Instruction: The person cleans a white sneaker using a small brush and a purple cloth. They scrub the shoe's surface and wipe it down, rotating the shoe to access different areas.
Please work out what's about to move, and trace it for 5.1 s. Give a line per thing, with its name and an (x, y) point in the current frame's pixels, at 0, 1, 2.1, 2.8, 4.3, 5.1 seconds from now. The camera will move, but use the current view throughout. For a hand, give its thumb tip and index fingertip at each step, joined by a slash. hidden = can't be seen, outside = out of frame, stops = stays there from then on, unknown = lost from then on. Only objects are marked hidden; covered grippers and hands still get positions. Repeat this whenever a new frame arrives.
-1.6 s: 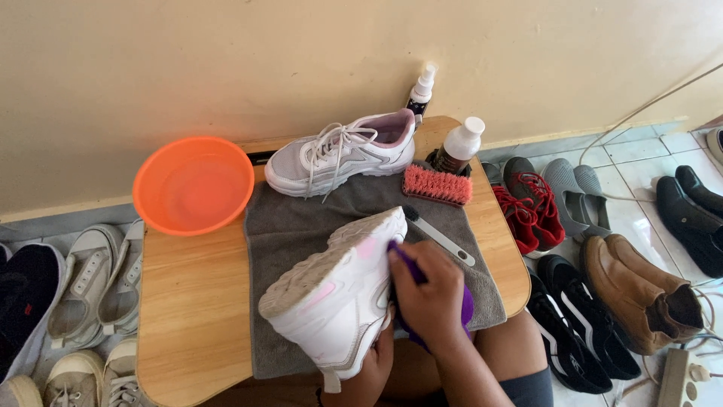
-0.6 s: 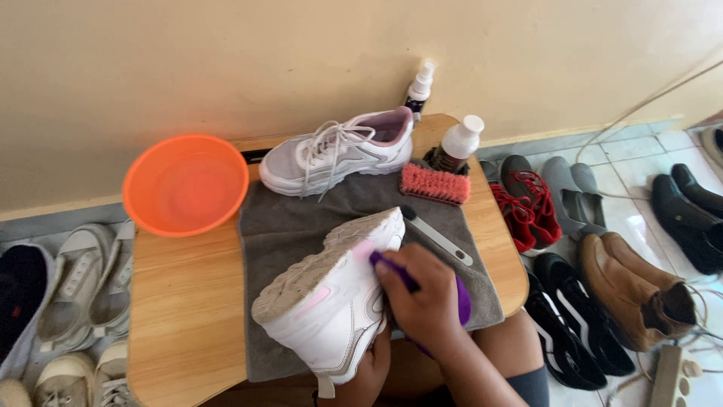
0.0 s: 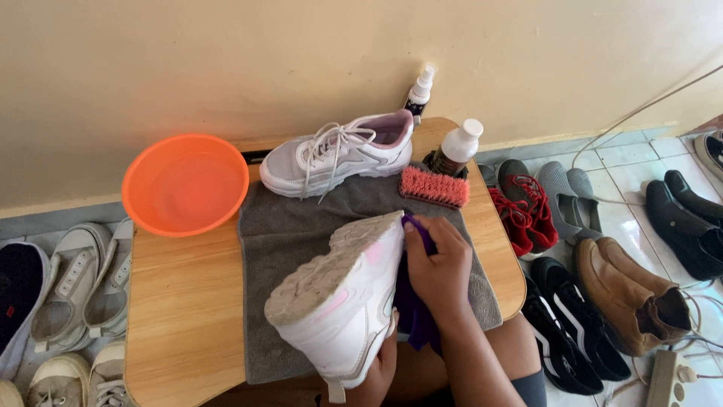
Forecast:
white sneaker with pink accents: (341, 298) (327, 293) (285, 285) (308, 285) (320, 285) (322, 283)
left hand: (391, 316)/(379, 304) (385, 316)/(364, 296) (278, 339)/(289, 362) (347, 313)/(345, 299) (366, 297)/(362, 286) (363, 291)/(368, 289)
right hand: (411, 225)/(410, 222) (427, 242)/(419, 235) (441, 226)/(431, 218) (432, 230)/(427, 220) (391, 238)/(391, 227) (406, 220)/(405, 210)

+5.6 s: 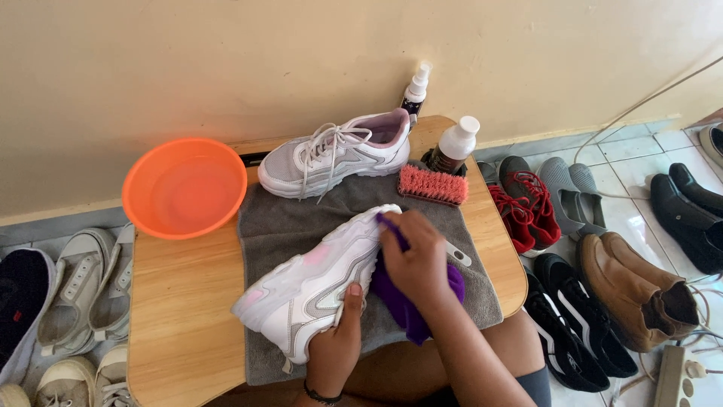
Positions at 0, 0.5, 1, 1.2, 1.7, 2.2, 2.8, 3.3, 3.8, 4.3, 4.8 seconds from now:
left hand: (355, 291)/(360, 289) (354, 292)/(358, 288) (357, 295)/(360, 292) (354, 296)/(360, 295) (359, 297)/(359, 292) (363, 297)/(359, 283) (364, 298)/(359, 286) (368, 299)/(356, 284) (363, 296)/(356, 284) (368, 299)/(361, 284) (369, 300)/(362, 283)
right hand: (384, 231)/(382, 217) (374, 239)/(372, 225) (403, 218)/(402, 209) (383, 240)/(382, 228) (394, 225)/(394, 215) (396, 228)/(396, 222) (391, 233)/(391, 227) (401, 222)/(404, 214) (411, 238)/(408, 233) (403, 236)/(402, 229) (404, 235)/(401, 230)

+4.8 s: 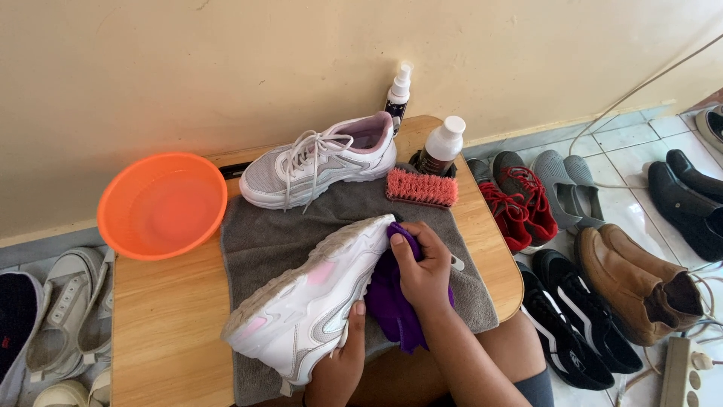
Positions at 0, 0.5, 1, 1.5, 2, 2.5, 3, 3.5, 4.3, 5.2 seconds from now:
white sneaker with pink accents: (313, 300) (305, 293) (251, 296) (228, 302) (260, 327) (270, 328) (253, 333) (264, 331) (291, 319) (299, 318)
purple cloth: (390, 294) (392, 291) (395, 287) (393, 287) (387, 288) (367, 307) (370, 313) (376, 322) (404, 311) (371, 322)
left hand: (361, 309)/(354, 292) (353, 308)/(344, 294) (277, 328)/(261, 300) (227, 336)/(220, 325) (263, 317)/(256, 305) (274, 288)/(263, 289) (259, 277)/(243, 256) (285, 272)/(262, 252) (299, 247)/(277, 237) (301, 237)/(281, 245)
right hand: (395, 240)/(393, 234) (403, 234)/(401, 225) (418, 226)/(415, 216) (416, 225)/(412, 216) (405, 230)/(403, 218) (333, 254)/(333, 238) (325, 248)/(317, 236) (333, 256)/(325, 245) (326, 273)/(318, 260) (331, 249)/(329, 242)

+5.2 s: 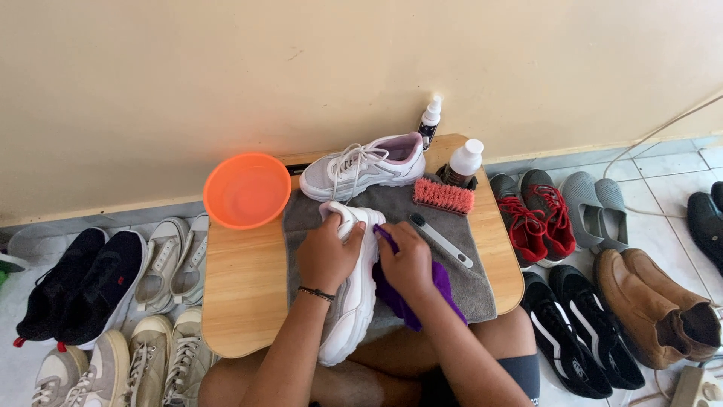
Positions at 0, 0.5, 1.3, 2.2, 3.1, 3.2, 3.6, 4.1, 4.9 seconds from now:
white sneaker with pink accents: (354, 283) (353, 282) (355, 284) (351, 285) (335, 271) (337, 271) (340, 267) stops
purple cloth: (404, 292) (435, 290) (400, 277) (395, 282) (399, 291) (399, 289) (398, 288) (397, 296) (393, 296)
left hand: (360, 226)/(345, 231) (356, 223)/(341, 227) (362, 228)/(347, 233) (356, 226)/(342, 235) (356, 229)/(340, 233) (360, 236)/(344, 236) (373, 247)/(348, 218) (368, 242)/(346, 214) (363, 240)/(345, 207)
right hand: (380, 237)/(380, 232) (368, 258)/(367, 252) (383, 214)/(377, 210) (375, 217)/(374, 211) (402, 244)/(400, 236) (399, 246)/(397, 237) (396, 236)/(395, 228) (386, 252)/(384, 244) (388, 248)/(384, 243)

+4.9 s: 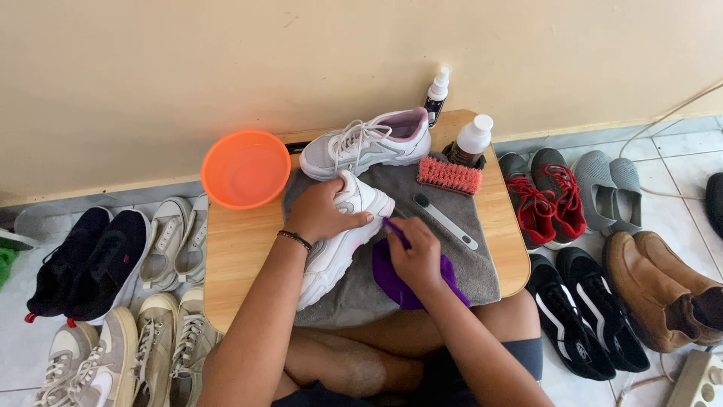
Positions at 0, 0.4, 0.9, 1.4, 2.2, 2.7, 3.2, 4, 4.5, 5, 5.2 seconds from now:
right hand: (390, 228)/(386, 223) (396, 221)/(394, 216) (378, 237)/(375, 229) (378, 236)/(377, 227) (373, 239)/(373, 232) (382, 231)/(380, 223) (371, 240)/(368, 233) (387, 226)/(386, 220) (396, 220)/(399, 214) (392, 221)/(390, 215) (365, 248)/(364, 242)

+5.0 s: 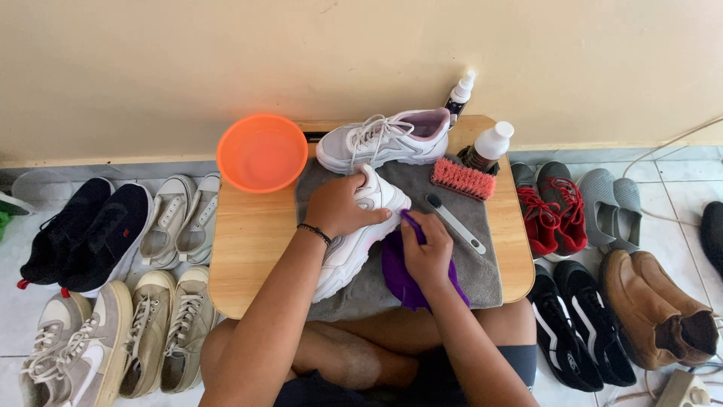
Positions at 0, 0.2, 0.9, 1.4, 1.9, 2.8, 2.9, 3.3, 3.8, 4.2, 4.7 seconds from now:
purple cloth: (403, 269) (405, 285) (391, 280) (388, 289) (387, 294) (358, 310) (368, 308) (358, 304) (368, 299) (382, 301) (376, 307)
right hand: (406, 221)/(405, 216) (376, 246)/(377, 240) (389, 230)/(388, 223) (378, 234)/(379, 226) (369, 245)/(370, 237) (357, 286)/(352, 273) (362, 261)/(361, 252) (354, 279)/(351, 273) (365, 257)/(364, 249) (377, 242)/(373, 234) (367, 261)/(359, 253)

